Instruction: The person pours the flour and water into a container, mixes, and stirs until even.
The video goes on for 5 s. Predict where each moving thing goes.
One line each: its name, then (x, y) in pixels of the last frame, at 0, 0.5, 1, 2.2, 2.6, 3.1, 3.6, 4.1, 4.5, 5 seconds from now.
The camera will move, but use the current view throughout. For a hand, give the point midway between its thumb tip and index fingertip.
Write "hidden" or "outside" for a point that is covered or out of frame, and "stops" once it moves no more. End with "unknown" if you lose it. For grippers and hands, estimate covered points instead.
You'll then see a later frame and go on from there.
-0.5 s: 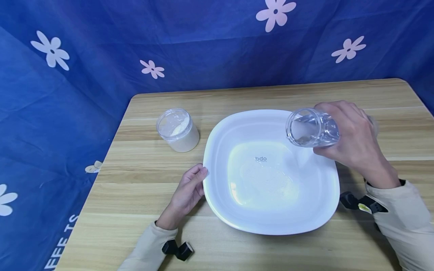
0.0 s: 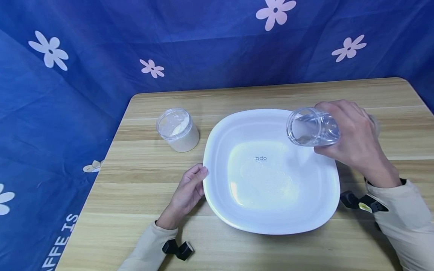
tall clear water jar: (327, 127) (327, 127) (327, 127) (326, 128) (326, 128) (326, 128) (327, 128) (328, 127) (325, 124) (340, 124)
right hand: (307, 129) (307, 128) (307, 129) (306, 130) (306, 130) (307, 128) (306, 128) (308, 128) (313, 124) (323, 119)

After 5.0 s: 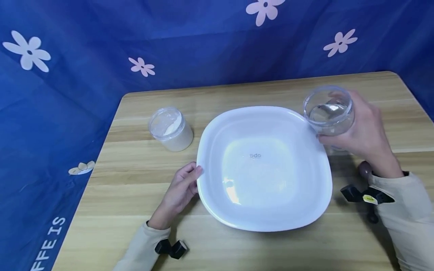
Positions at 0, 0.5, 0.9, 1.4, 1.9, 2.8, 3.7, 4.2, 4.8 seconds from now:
tall clear water jar: (332, 120) (371, 109) (383, 111) (386, 111) (379, 113) (374, 111) stops
dark brown measuring spoon: (368, 184) (368, 184) (368, 184) (368, 184) (368, 184) (368, 184) (366, 189) (350, 160) (274, 158)
right hand: (315, 116) (351, 101) (369, 101) (377, 102) (375, 105) (379, 205) (358, 200) (351, 168) (277, 151)

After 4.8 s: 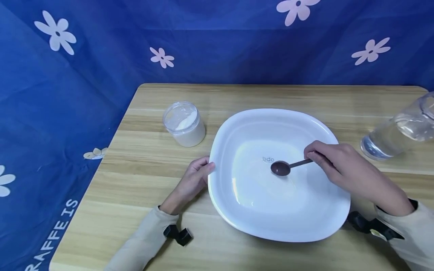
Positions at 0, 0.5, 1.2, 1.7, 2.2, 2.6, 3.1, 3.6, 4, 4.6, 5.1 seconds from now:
dark brown measuring spoon: (296, 164) (300, 163) (297, 162) (295, 170) (291, 169) (290, 168) (302, 162) (304, 171) (301, 168) (292, 170) (302, 171)
left hand: (206, 166) (209, 156) (205, 161) (204, 158) (203, 163) (203, 163) stops
right hand: (297, 157) (302, 155) (296, 157) (295, 163) (293, 164) (292, 161) (301, 158) (303, 162) (299, 163) (291, 166) (299, 164)

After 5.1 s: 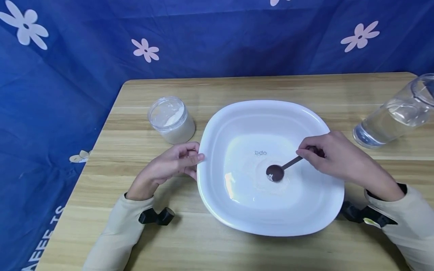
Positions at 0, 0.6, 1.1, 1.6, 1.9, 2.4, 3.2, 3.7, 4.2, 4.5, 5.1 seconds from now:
dark brown measuring spoon: (291, 163) (284, 168) (289, 167) (294, 161) (297, 158) (298, 146) (294, 153) (281, 160) (276, 162) (276, 166) (274, 158)
right hand: (288, 156) (280, 162) (286, 159) (291, 153) (294, 148) (296, 140) (291, 147) (277, 155) (274, 158) (275, 160) (274, 152)

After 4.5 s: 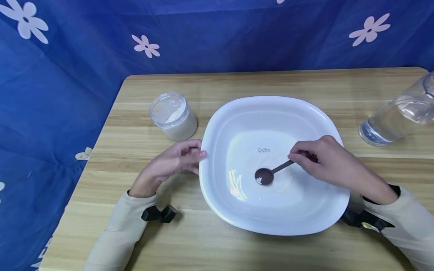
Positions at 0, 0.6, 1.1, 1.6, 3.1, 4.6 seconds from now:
dark brown measuring spoon: (281, 167) (279, 159) (275, 156) (272, 155) (272, 151) (284, 156)
right hand: (281, 161) (279, 153) (274, 154) (270, 152) (274, 147) (291, 150)

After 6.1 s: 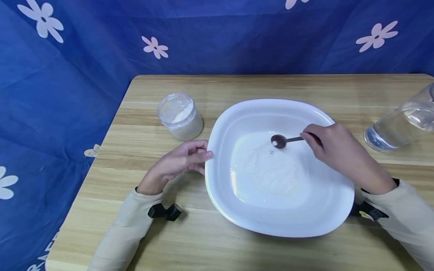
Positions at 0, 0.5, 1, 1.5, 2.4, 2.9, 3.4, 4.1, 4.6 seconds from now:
dark brown measuring spoon: (294, 139) (300, 172) (276, 153) (282, 177) (267, 171) (291, 144) (280, 155) (296, 154) (296, 168)
right hand: (292, 138) (298, 168) (276, 155) (283, 174) (273, 173) (289, 150) (277, 159) (290, 161) (292, 173)

